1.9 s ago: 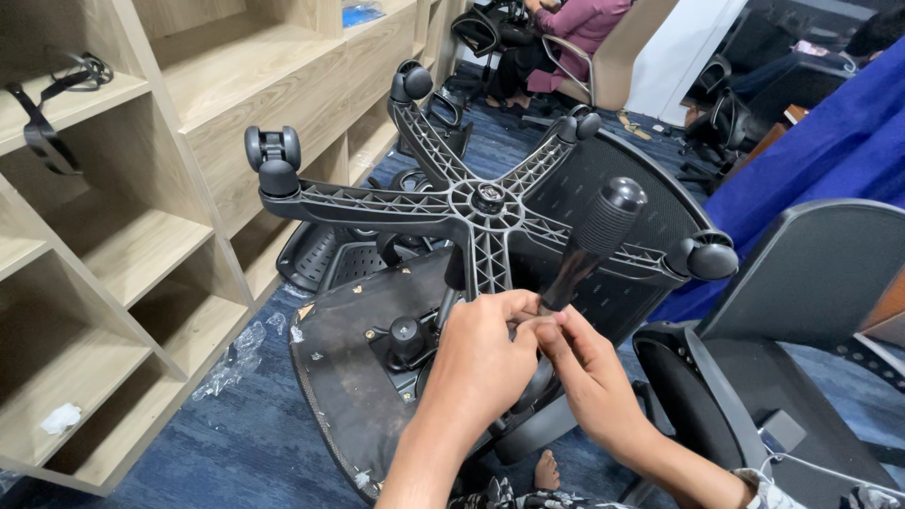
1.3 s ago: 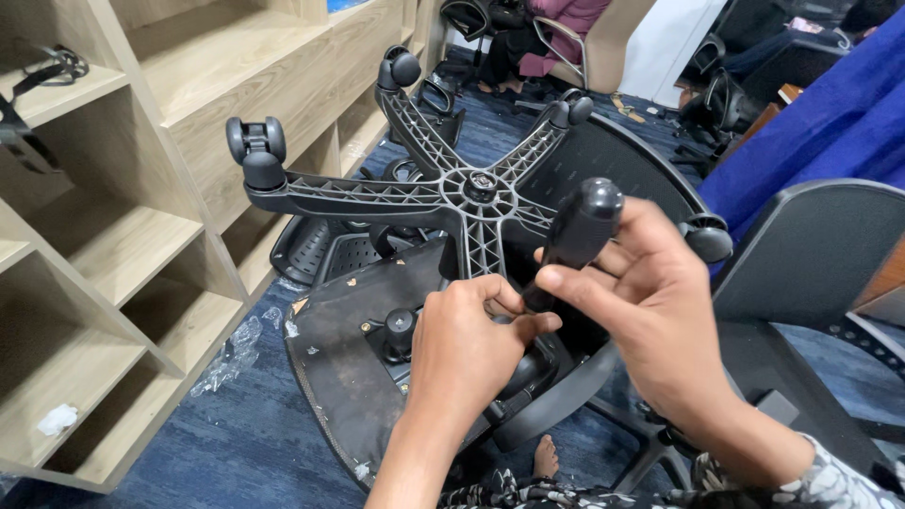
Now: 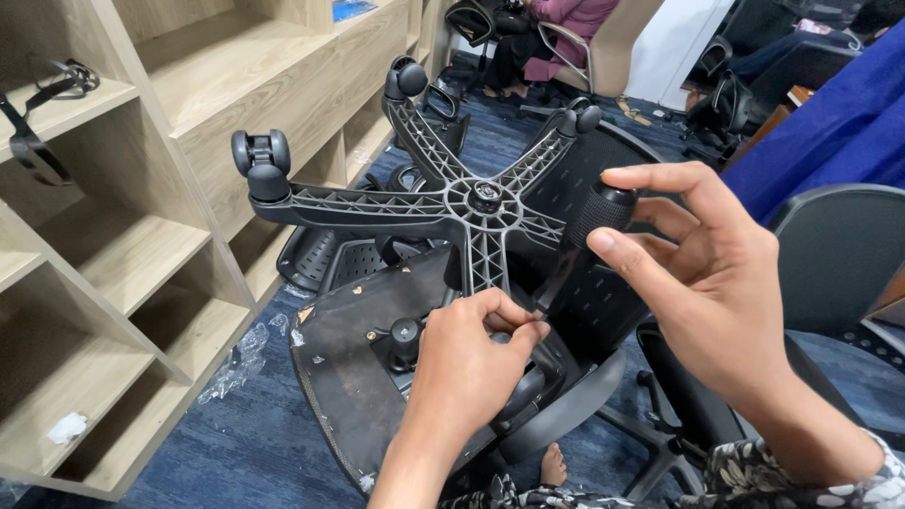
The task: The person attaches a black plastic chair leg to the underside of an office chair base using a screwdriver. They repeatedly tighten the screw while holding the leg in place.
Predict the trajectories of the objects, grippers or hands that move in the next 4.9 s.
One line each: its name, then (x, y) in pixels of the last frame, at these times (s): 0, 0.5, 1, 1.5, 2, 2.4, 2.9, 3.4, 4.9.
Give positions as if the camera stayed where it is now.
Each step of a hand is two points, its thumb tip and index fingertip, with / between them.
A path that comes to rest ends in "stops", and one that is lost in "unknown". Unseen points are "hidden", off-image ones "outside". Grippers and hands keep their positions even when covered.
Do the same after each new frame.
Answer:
left hand: (540, 328)/(531, 330) (539, 326)/(533, 323) (523, 327)/(541, 309) (540, 326)/(536, 323) (549, 329)/(534, 329) (527, 317)/(539, 304) (522, 316)/(536, 309) (538, 326)/(536, 322) (535, 330)/(538, 322)
right hand: (604, 241)/(613, 178) (605, 240)/(611, 178) (619, 230)/(629, 166) (604, 235)/(615, 168) (608, 207)/(602, 184) (659, 185)/(625, 165) (655, 228)/(616, 196) (639, 214)/(621, 175) (631, 211)/(615, 182)

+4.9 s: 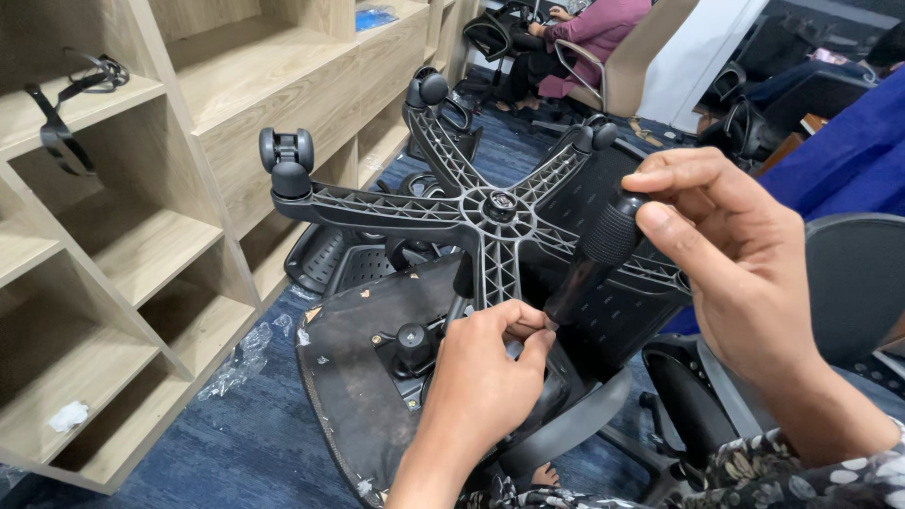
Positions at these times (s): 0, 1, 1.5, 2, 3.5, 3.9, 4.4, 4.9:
black-handled screwdriver: (590, 266) (595, 260) (585, 267) (614, 274) (577, 268) (579, 276) (603, 252) (607, 275)
right hand: (651, 218)/(636, 189) (650, 219)/(633, 178) (647, 232)/(632, 214) (661, 228)/(663, 197) (641, 243)/(631, 198) (608, 263)/(616, 199) (658, 211)/(633, 162) (634, 246)/(634, 200)

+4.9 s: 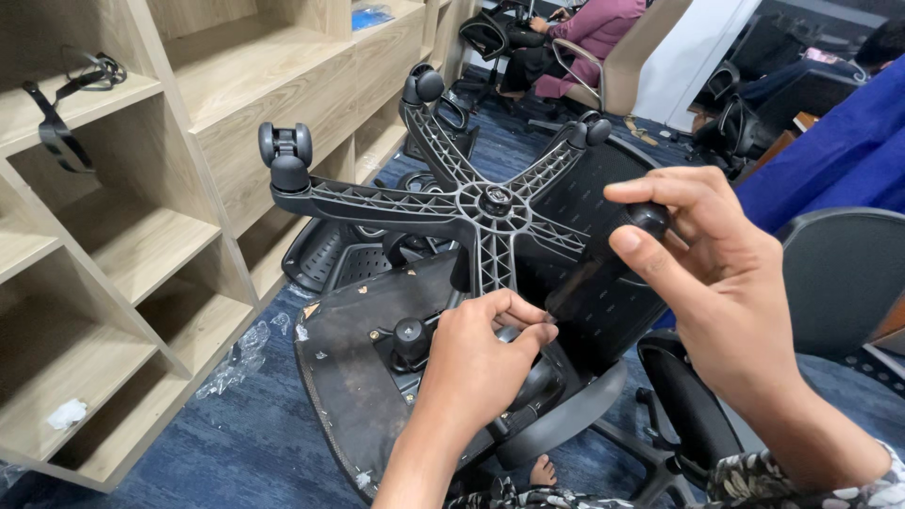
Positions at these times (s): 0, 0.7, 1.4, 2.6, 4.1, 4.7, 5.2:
black-handled screwdriver: (594, 269) (594, 270) (590, 264) (583, 259) stops
left hand: (547, 329)/(544, 323) (544, 328)/(541, 325) (542, 323)/(545, 321) (548, 325)/(546, 320) (546, 325)/(546, 320) (542, 318)/(543, 290) (532, 322)/(544, 311)
right hand: (619, 240)/(619, 195) (637, 233)/(651, 198) (630, 233)/(639, 194) (647, 210)/(606, 174) (598, 237)/(635, 172) (642, 208)/(621, 170) (653, 216)/(651, 167)

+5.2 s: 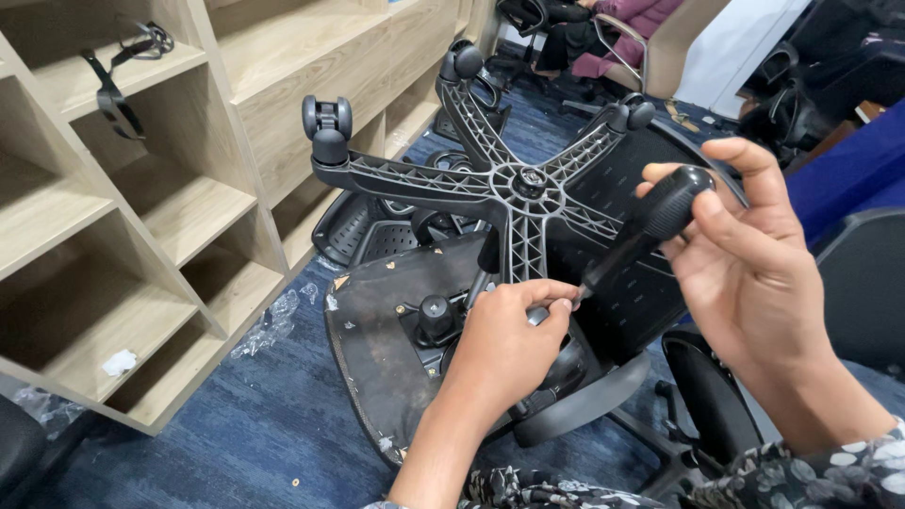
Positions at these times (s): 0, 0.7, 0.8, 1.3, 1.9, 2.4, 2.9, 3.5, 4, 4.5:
black-handled screwdriver: (632, 240) (631, 241) (634, 243) (637, 249) (629, 246) (650, 223) (660, 232) (657, 224) (655, 239) (621, 226)
left hand: (566, 304)/(579, 295) (552, 310)/(572, 293) (554, 306)/(572, 292) (535, 299)/(559, 291) (535, 300)/(551, 292) (533, 290)/(553, 280) (530, 297)/(535, 284) (529, 297)/(542, 283) (553, 278)/(558, 263) (601, 306)/(579, 289)
right hand: (708, 202)/(711, 149) (719, 191)/(700, 150) (716, 189)/(689, 154) (689, 205)/(689, 166) (684, 222)/(661, 178) (703, 207)/(704, 156) (705, 220)/(691, 167) (705, 204)/(680, 154) (698, 217)/(696, 166) (689, 200)/(680, 145)

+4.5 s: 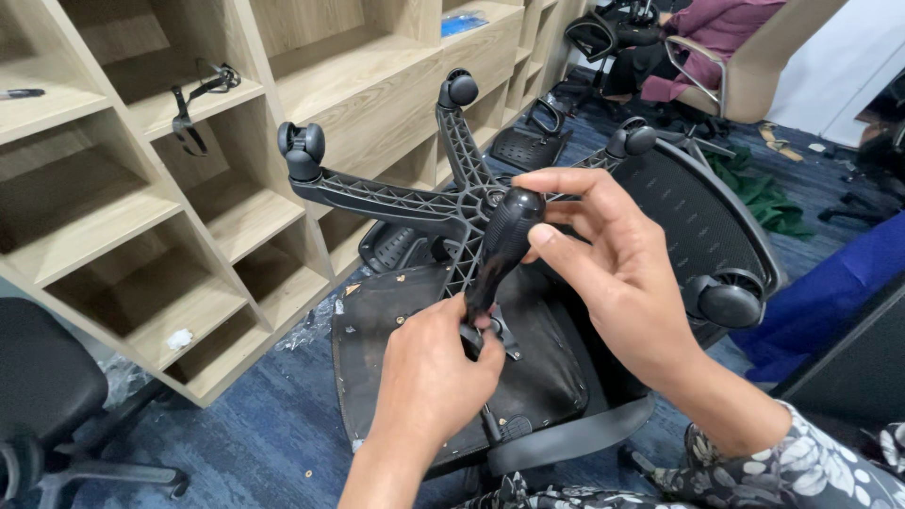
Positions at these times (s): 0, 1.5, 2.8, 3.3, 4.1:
left hand: (496, 334)/(484, 315) (483, 324)/(464, 293) (465, 327)/(456, 287) (448, 339)/(455, 311) (462, 327)/(456, 326)
right hand: (531, 235)/(524, 183) (515, 243)/(529, 199) (522, 250)/(515, 197) (538, 242)/(532, 197) (522, 248)/(543, 203)

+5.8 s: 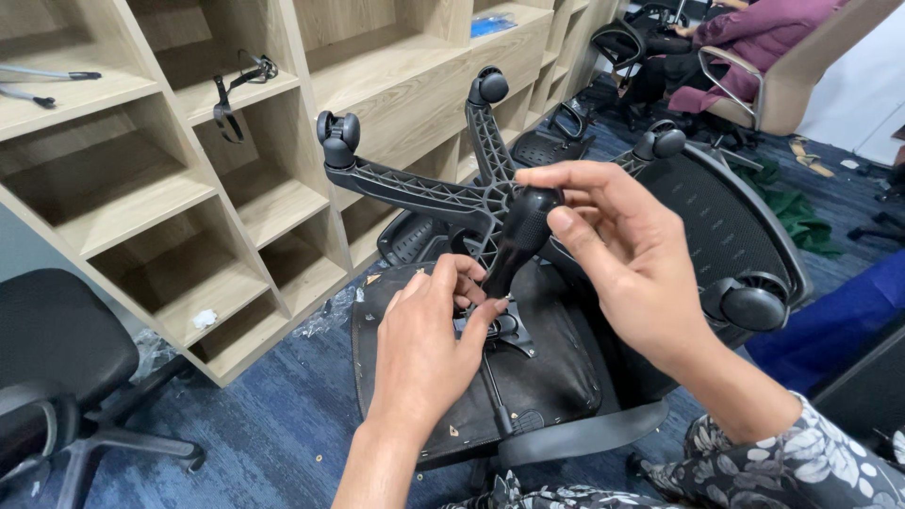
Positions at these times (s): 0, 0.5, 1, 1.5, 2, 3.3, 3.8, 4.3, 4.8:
left hand: (501, 304)/(480, 273) (509, 299)/(484, 286) (498, 290)/(501, 257) (508, 297)/(498, 259) (521, 310)/(491, 273) (492, 350)/(461, 275) (483, 349)/(455, 297) stops
right hand: (552, 216)/(539, 175) (548, 226)/(539, 186) (568, 216)/(554, 175) (567, 217)/(565, 181) (550, 224)/(546, 195) (555, 220)/(562, 177) (566, 221)/(554, 173) (566, 219)/(557, 183) (577, 210)/(558, 173)

